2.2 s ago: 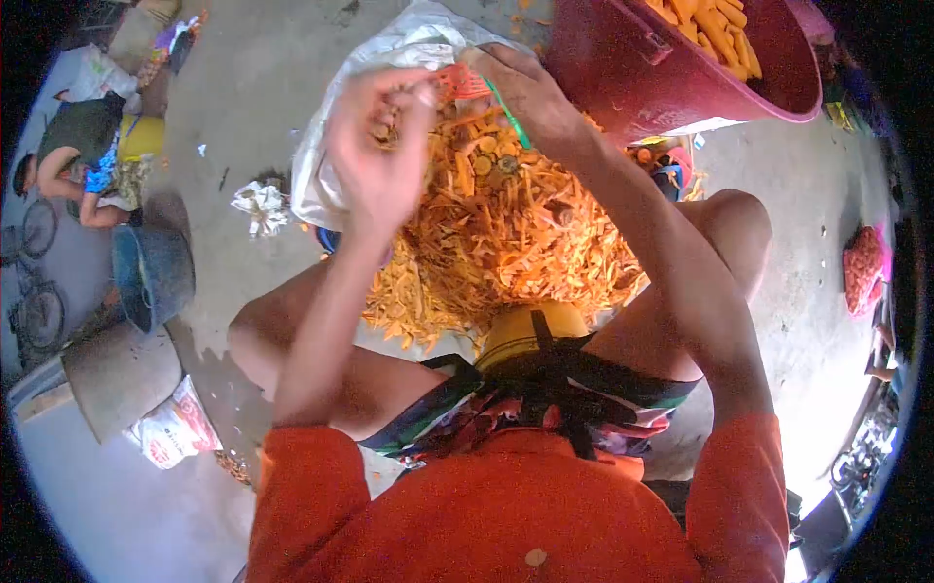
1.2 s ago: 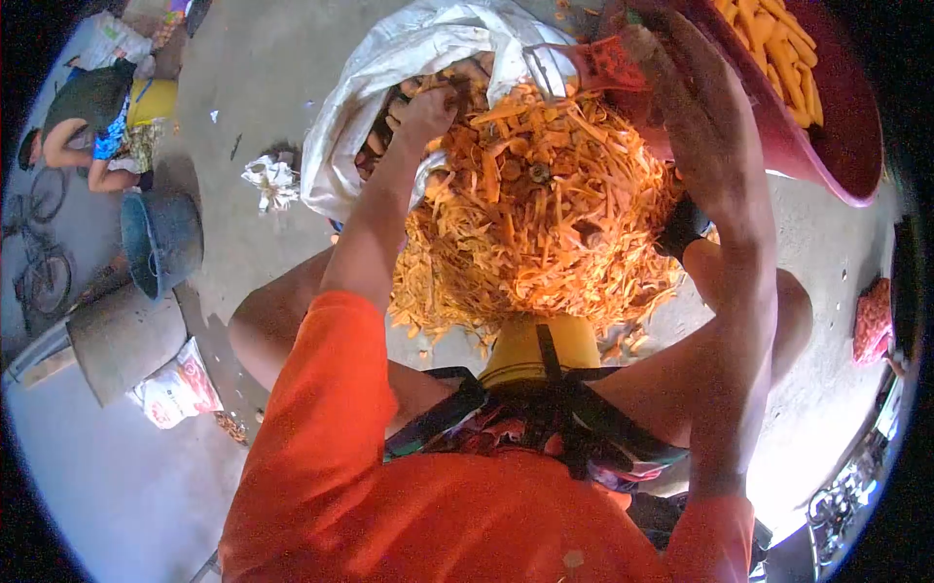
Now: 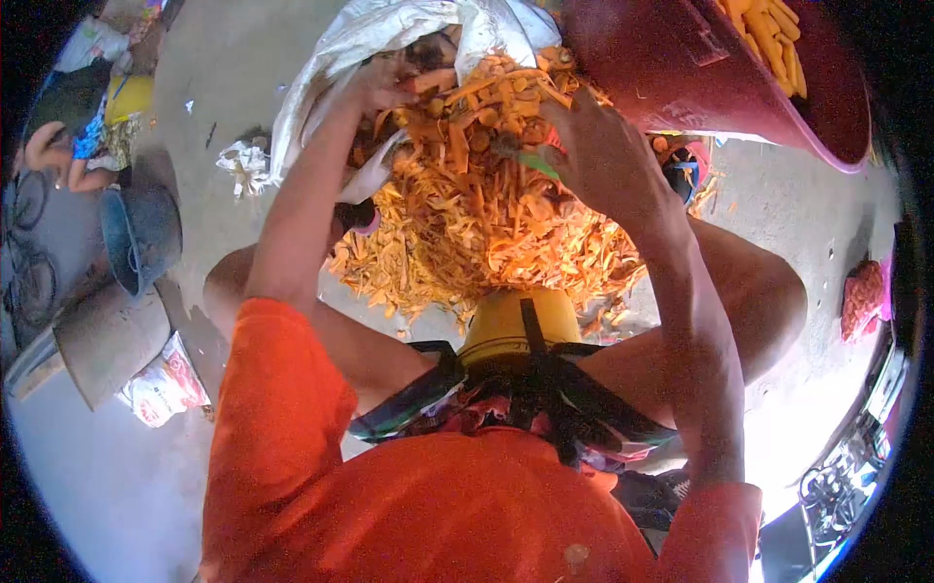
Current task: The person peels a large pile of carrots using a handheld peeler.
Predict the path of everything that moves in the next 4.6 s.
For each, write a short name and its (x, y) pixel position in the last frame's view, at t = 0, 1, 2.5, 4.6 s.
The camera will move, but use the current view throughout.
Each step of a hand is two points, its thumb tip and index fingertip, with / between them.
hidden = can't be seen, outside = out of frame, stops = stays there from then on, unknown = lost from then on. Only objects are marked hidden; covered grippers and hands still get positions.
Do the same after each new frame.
orange plastic peeler: (552, 140) (545, 233) (545, 233) hidden
green-handled knife: (528, 159) (533, 248) (533, 248) hidden
long carrot: (428, 82) (383, 121) (364, 122) hidden
left hand: (415, 103)/(412, 65) (362, 159)/(357, 103) (345, 159)/(347, 102) unknown
right hand: (549, 136)/(571, 133) outside (629, 490)/(565, 420) unknown

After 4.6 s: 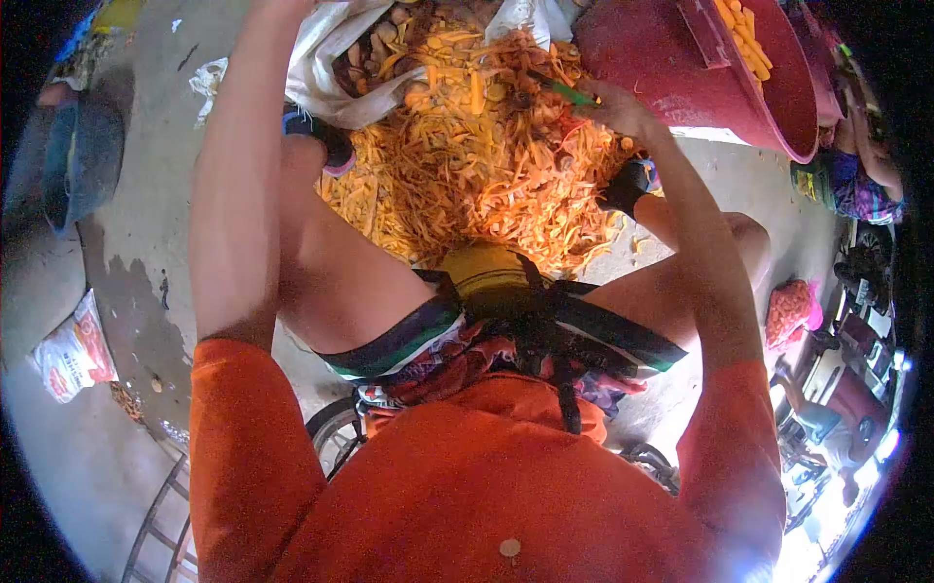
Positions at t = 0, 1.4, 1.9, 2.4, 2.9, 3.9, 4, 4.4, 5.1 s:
orange plastic peeler: hidden outside outside outside outside (638, 55) (642, 33) (603, 29) (613, 14)
long carrot: hidden outside outside outside outside outside outside (552, 11) (546, 13)

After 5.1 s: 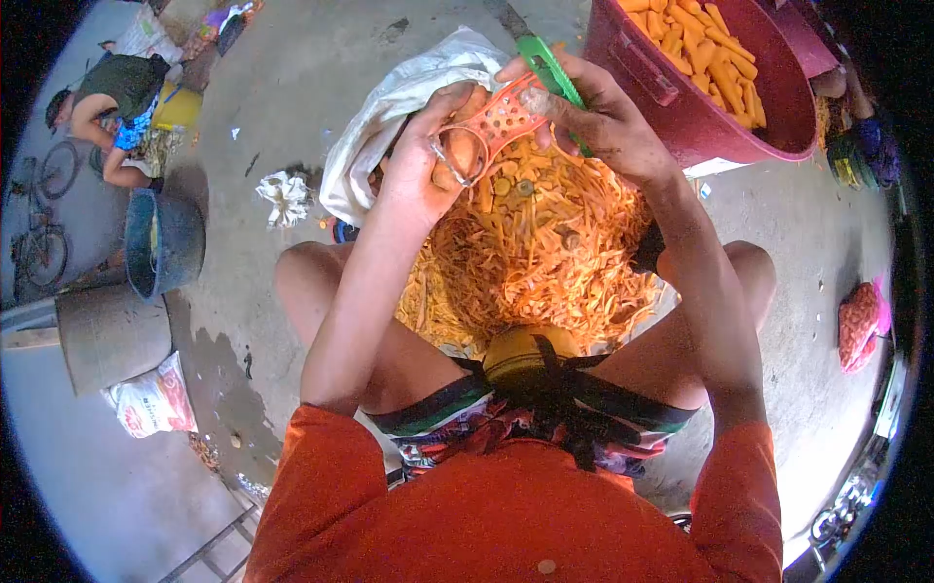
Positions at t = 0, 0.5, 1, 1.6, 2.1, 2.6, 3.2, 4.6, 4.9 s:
orange plastic peeler: (495, 124) (497, 125) (497, 126) (490, 144) (489, 151) (520, 117) (526, 110) (522, 126) (508, 132)
green-handled knife: (537, 55) (543, 67) (534, 67) (506, 73) (506, 78) (544, 44) (593, 34) (577, 40) (545, 71)
long carrot: (460, 138) (459, 140) (453, 137) (448, 140) (448, 137) (441, 153) (424, 152) (423, 150) (411, 149)
left hand: (451, 94)/(472, 83) (452, 92)/(473, 85) (474, 91)/(469, 84) (465, 86)/(463, 81) (465, 90)/(463, 84) (478, 94)/(485, 99) (491, 129)/(483, 117) (492, 135)/(480, 122) (479, 134)/(468, 123)
right hand: (540, 103)/(511, 80) (538, 88)/(508, 88) (534, 93)/(504, 88) (533, 113)/(508, 85) (526, 120)/(502, 98) (546, 79)/(516, 67) (597, 35)/(541, 49) (559, 59)/(535, 76) (538, 105)/(513, 84)

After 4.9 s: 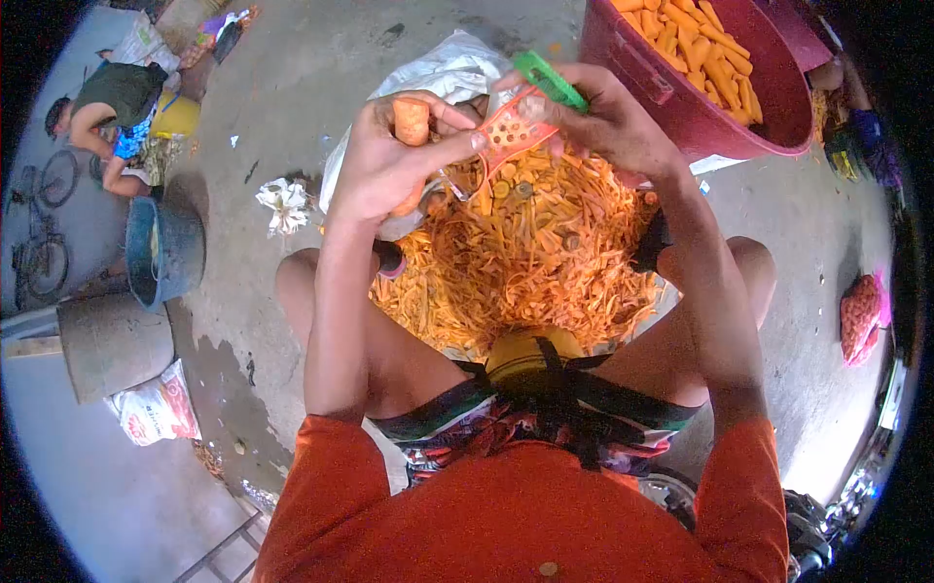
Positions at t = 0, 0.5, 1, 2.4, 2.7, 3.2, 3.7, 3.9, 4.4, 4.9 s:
orange plastic peeler: (505, 134) (510, 112) (504, 117) (528, 82) (515, 105) (501, 141) (563, 61) (508, 136) (548, 78) (550, 65)
green-handled knife: (540, 73) (550, 50) (543, 53) (582, 51) (562, 69) (550, 112) (617, 32) (540, 93) (606, 52) (602, 40)
long carrot: (409, 153) (451, 151) (447, 136) (469, 154) (470, 153) (463, 140) (463, 146) (467, 146) (467, 144) (464, 152)
left hand: (476, 137)/(465, 126) (432, 95)/(462, 101) (449, 91)/(468, 85) (465, 110)/(481, 105) (466, 109)/(476, 105) (456, 95)/(477, 92) (463, 99)/(478, 102) stops
right hand: (534, 107)/(509, 87) (534, 107)/(519, 78) (528, 99)/(518, 90) (535, 93)/(532, 71) (527, 101)/(525, 73) (527, 117)/(530, 76) (553, 77)/(562, 37) (527, 118)/(533, 66) (547, 95)/(556, 47) (541, 91)/(553, 52)

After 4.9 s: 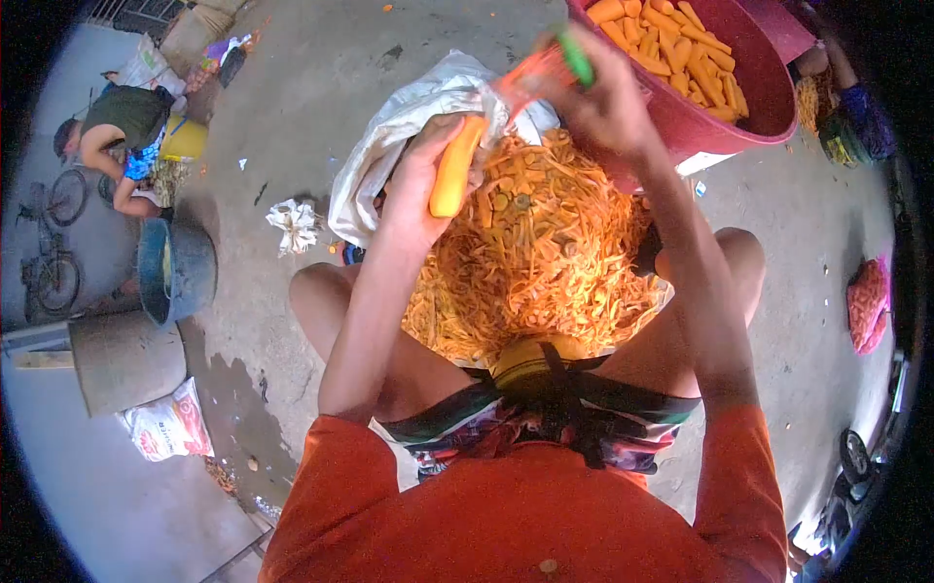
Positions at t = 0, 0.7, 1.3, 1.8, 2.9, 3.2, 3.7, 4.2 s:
orange plastic peeler: (527, 82) (527, 97) (536, 86) (487, 169) (562, 130) (543, 164) (553, 158) (531, 169)
green-handled knife: (572, 54) (599, 80) (588, 70) (526, 121) (547, 88) (502, 132) (538, 93) (530, 85)
long carrot: (457, 166) (461, 165) (459, 168) (456, 165) (479, 172) (471, 162) (409, 101) (404, 126)
left hand: (453, 120)/(470, 124) (457, 124)/(478, 123) (455, 122)/(475, 124) (454, 118)/(474, 120) (490, 163)/(497, 159) (488, 160)/(490, 148) (414, 106)/(408, 93) (388, 94)/(429, 101)
right hand: (521, 107)/(529, 70) (545, 81)/(544, 63) (526, 104)/(532, 71) (507, 140)/(506, 96) (550, 105)/(546, 81) (533, 144)/(520, 122) (545, 117)/(546, 105) (528, 132)/(510, 133)

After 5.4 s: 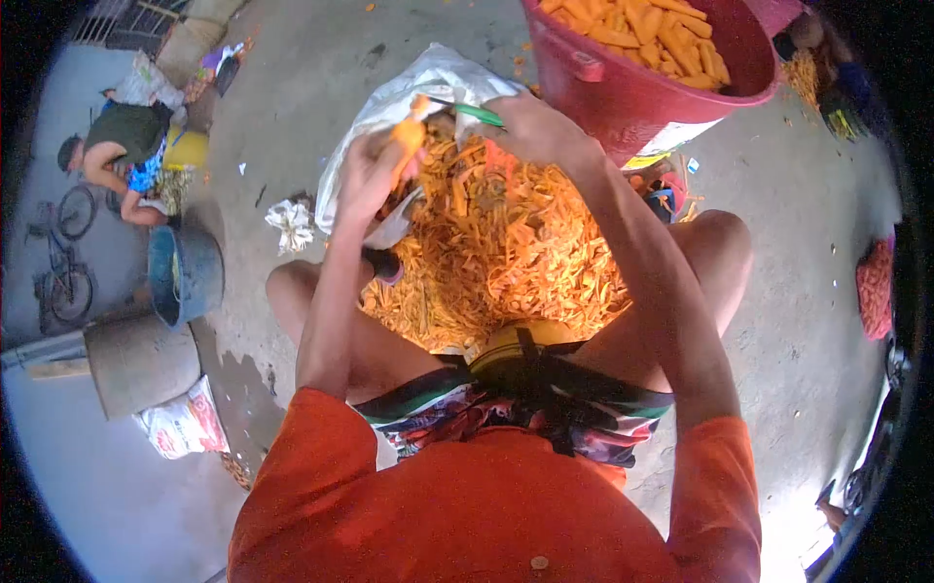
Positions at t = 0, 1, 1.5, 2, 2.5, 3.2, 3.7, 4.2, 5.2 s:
orange plastic peeler: (496, 154) (535, 182) (507, 153) (506, 161) (450, 157) (516, 121) (410, 159) (428, 154) (452, 108)
green-handled knife: (467, 111) (516, 167) (490, 140) (480, 142) (442, 113) (501, 63) (442, 111) (453, 95) (492, 62)
short dirty carrot: hidden hidden hidden (377, 134) (378, 136) (374, 152) (405, 160) (429, 165) (421, 171)
left hand: (411, 143)/(419, 152) (382, 193)/(380, 197) (373, 205)/(378, 195) (359, 132)/(364, 120) (370, 123)/(390, 118) (358, 120)/(382, 111) (387, 126)/(410, 118) (408, 129)/(432, 121) (405, 138)/(429, 134)
right hand: (499, 136)/(499, 126) (532, 174)/(535, 156) (509, 147)/(501, 121) (500, 148)/(496, 131) (443, 133)/(452, 119) (503, 95)/(512, 83) (420, 153)/(411, 130) (438, 141)/(429, 123) (451, 114)/(446, 91)

